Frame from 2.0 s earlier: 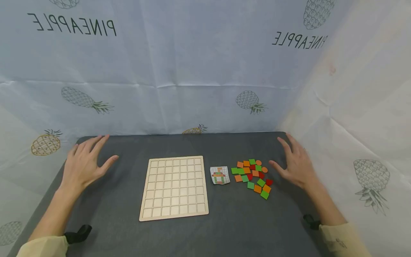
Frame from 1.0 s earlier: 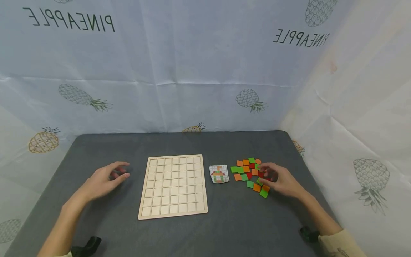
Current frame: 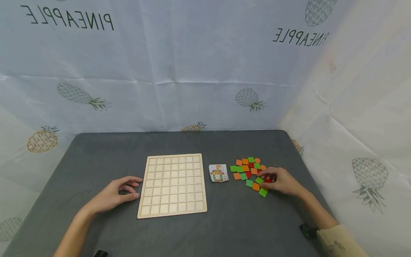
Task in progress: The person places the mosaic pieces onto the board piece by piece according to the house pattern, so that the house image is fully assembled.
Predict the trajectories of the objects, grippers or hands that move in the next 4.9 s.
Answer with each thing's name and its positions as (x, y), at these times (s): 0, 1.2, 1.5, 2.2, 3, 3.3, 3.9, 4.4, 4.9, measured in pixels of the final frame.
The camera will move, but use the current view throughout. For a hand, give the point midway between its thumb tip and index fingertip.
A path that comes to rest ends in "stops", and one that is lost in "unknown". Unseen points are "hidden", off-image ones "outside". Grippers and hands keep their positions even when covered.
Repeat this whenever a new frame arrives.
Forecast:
green square mosaic tile: (259, 181) (258, 178) (250, 174) (224, 173) (195, 184) (186, 185) (170, 189) (161, 191) (158, 190)
right hand: (261, 184) (260, 181) (253, 178) (224, 176) (194, 187) (185, 188) (168, 192) (157, 193) (153, 193)

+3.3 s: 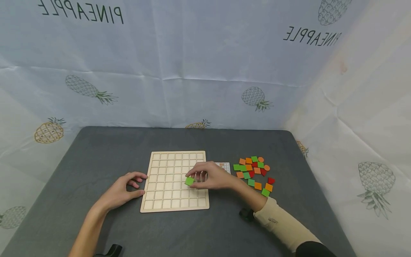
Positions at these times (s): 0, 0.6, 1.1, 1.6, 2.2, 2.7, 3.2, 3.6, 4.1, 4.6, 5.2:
green square mosaic tile: (189, 181) (173, 185) (164, 186) (161, 186) stops
right hand: (188, 185) (171, 188) (161, 189) (157, 189) (158, 188) (170, 179) (191, 168) (206, 165) (227, 164) (234, 169) (234, 170)

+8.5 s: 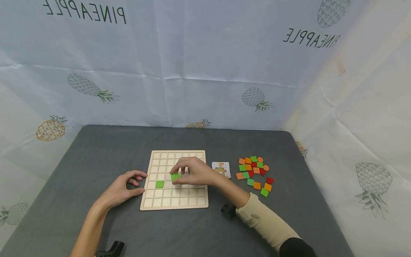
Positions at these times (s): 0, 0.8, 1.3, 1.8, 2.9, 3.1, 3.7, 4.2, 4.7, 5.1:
green square mosaic tile: (175, 177) (161, 187) (158, 190) stops
right hand: (171, 181) (156, 193) (153, 196) (157, 194) (203, 162) (214, 159) (236, 158) (242, 168) stops

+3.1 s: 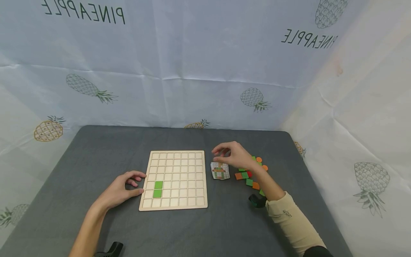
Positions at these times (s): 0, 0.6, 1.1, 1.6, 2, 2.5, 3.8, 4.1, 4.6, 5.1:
green square mosaic tile: (241, 170) (241, 170) (241, 170) (241, 168) (241, 167) (240, 166) (213, 161) (205, 164) (189, 171) (174, 181)
right hand: (213, 159) (235, 159) (241, 168) (240, 169) (241, 170) (238, 168) (211, 164) (203, 166) (186, 174) (171, 185)

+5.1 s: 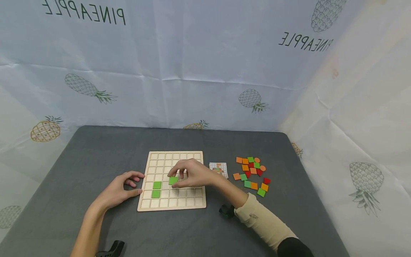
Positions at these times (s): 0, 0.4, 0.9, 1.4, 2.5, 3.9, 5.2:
green square mosaic tile: (173, 181) (160, 191) (155, 201) stops
right hand: (170, 185) (156, 195) (150, 206) (149, 208) (158, 197) (221, 158) (239, 162)

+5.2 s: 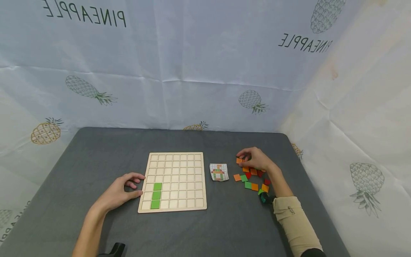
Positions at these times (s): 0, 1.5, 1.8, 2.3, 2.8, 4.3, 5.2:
orange square mosaic tile: (239, 161) (208, 160) (197, 164) (177, 179) (165, 197) (164, 204) (164, 204)
right hand: (239, 163) (207, 163) (196, 168) (175, 183) (162, 202) (175, 196) (204, 178)

